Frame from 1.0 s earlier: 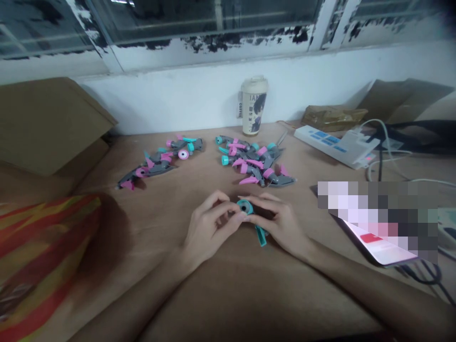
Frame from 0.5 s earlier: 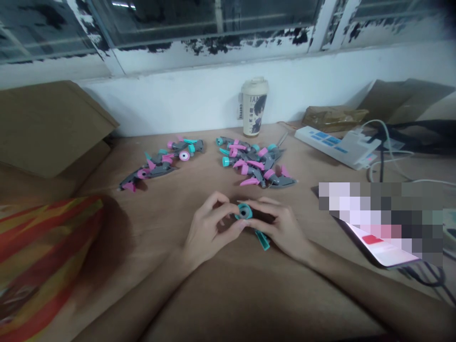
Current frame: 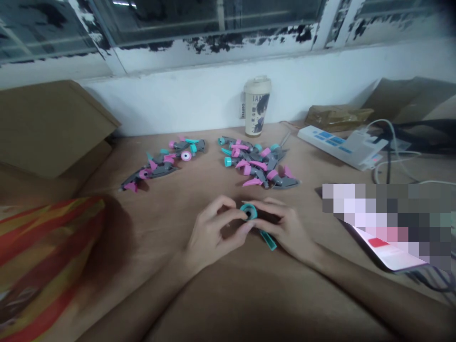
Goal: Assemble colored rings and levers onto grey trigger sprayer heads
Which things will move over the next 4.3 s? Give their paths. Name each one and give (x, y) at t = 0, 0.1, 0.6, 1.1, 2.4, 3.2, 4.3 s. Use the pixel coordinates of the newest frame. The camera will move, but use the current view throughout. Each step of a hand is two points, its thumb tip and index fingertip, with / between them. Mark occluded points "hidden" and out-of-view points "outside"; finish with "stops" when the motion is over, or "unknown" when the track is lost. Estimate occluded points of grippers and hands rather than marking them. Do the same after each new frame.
grey trigger sprayer with teal ring and lever: (255, 220) (254, 223) (253, 226) (252, 233) (251, 225) stops
left hand: (247, 226)/(248, 222) (244, 223)/(244, 219) (247, 226)/(252, 219) (246, 233)/(245, 216) (244, 225)/(255, 208) stops
right hand: (248, 223)/(242, 208) (248, 225)/(241, 210) (248, 228)/(240, 212) (244, 238)/(235, 218) (258, 233)/(255, 216) (257, 228)/(255, 222) (255, 233)/(257, 221)

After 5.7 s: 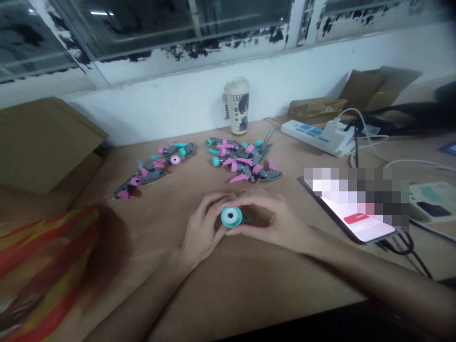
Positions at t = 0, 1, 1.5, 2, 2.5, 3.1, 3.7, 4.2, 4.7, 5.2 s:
grey trigger sprayer with teal ring and lever: (234, 218) (260, 180) (288, 192) stops
grey trigger sprayer with pink ring and lever: (126, 186) (103, 180) (228, 212) (238, 227) (243, 228) (242, 223) (244, 216) stops
left hand: (234, 223)/(233, 200) (120, 175)/(107, 175) (240, 213)/(238, 201) (229, 214)/(229, 218) (236, 225)/(237, 217) (229, 223)/(236, 215) (231, 216)/(232, 217) (219, 208)/(218, 213) (231, 211)/(229, 220) (233, 213)/(226, 215)
right hand: (232, 234)/(227, 212) (250, 184)/(251, 165) (233, 215)/(230, 193) (241, 221)/(228, 210) (243, 224)/(238, 221) (243, 221)/(237, 218) (245, 217)/(238, 211) (238, 214)/(247, 210) (231, 221)/(232, 209) (230, 225)/(231, 214)

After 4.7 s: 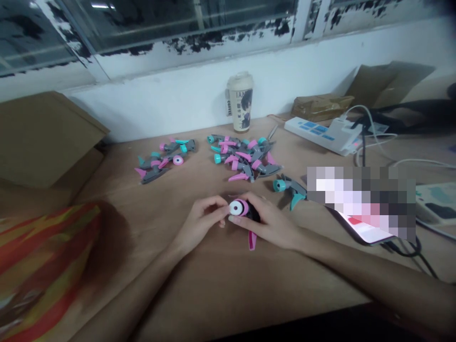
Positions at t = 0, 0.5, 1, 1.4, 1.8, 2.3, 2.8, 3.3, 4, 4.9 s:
grey trigger sprayer with pink ring and lever: (244, 215) (246, 217) (246, 217) (245, 218) (247, 219) (247, 215) (251, 205) (248, 209) (249, 216) (245, 235)
left hand: (232, 209)/(230, 218) (234, 212)/(227, 213) (237, 217)/(234, 211) (236, 218)/(234, 214) (235, 218)/(232, 217) (235, 210)/(235, 220) (231, 208)/(240, 212) (237, 223)/(240, 213) (238, 228)/(245, 221) (243, 241)/(244, 228)
right hand: (232, 219)/(233, 207) (231, 224)/(233, 213) (231, 224)/(233, 215) (230, 228)/(235, 220) (230, 225)/(234, 218) (231, 224)/(236, 208) (237, 211)/(243, 199) (236, 215)/(242, 207) (236, 223)/(242, 214) (232, 239)/(228, 222)

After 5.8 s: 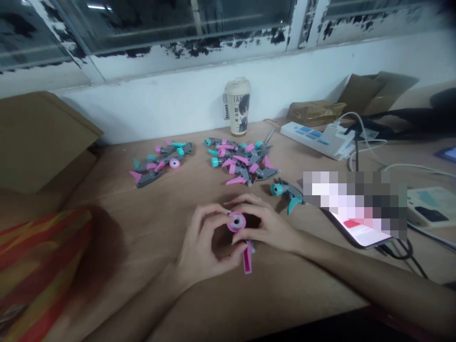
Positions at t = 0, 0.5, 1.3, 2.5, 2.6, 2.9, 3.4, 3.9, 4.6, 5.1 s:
grey trigger sprayer with pink ring and lever: (242, 233) (244, 229) (242, 224) (255, 205) (255, 203) (259, 197) (266, 194) stops
grey trigger sprayer with pink ring and lever: (172, 161) (172, 161) (172, 161) (172, 161) (172, 161) (173, 161) (234, 197) (244, 213) stops
left hand: (240, 241)/(235, 221) (236, 232)/(236, 220) (236, 225)/(236, 206) (176, 183)/(172, 175) (178, 179)/(172, 171) (182, 164)/(178, 159) (233, 216)/(225, 200) (240, 225)/(243, 213) (239, 222)/(244, 212) (238, 224)/(242, 216)
right hand: (232, 241)/(227, 220) (235, 236)/(232, 213) (233, 227)/(231, 212) (248, 199)/(248, 194) (249, 197)/(249, 191) (250, 192)/(249, 187) (243, 201)/(241, 186) (243, 200)/(237, 205) (240, 199)/(237, 212) (238, 201)/(235, 209)

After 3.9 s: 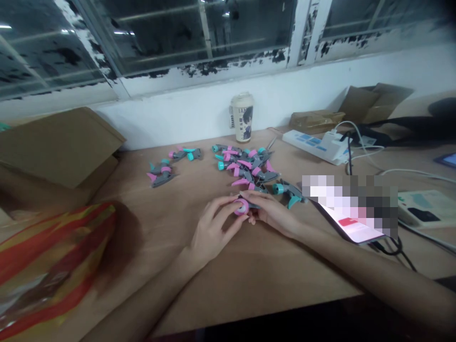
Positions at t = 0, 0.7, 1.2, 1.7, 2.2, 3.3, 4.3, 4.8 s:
left hand: (241, 218)/(244, 206) (241, 215)/(245, 206) (239, 217)/(243, 210) (237, 214)/(241, 215) (230, 209)/(235, 211) (233, 216)/(246, 213) (233, 212)/(238, 208) (233, 211)/(235, 208)

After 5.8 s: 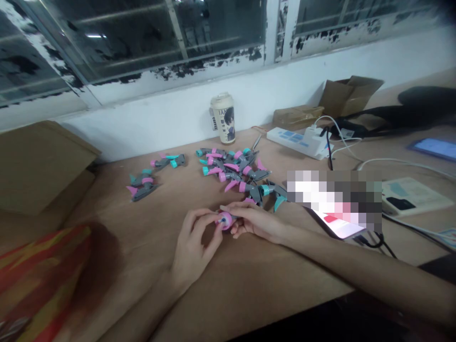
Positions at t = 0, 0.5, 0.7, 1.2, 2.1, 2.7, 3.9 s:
grey trigger sprayer with pink ring and lever: (227, 219) (226, 216) (227, 212) (221, 222) (223, 221) (224, 220) (219, 201)
left hand: (217, 226)/(223, 220) (215, 224)/(224, 217) (217, 225)/(227, 214) (217, 226)/(221, 216) (217, 222)/(220, 224) (221, 226)/(221, 225) (206, 210)/(205, 203)
right hand: (224, 209)/(224, 216) (225, 207)/(223, 213) (226, 203)/(224, 211) (223, 211)/(222, 217) (221, 212)/(222, 218) (222, 217)/(217, 218) (235, 188)/(225, 198)

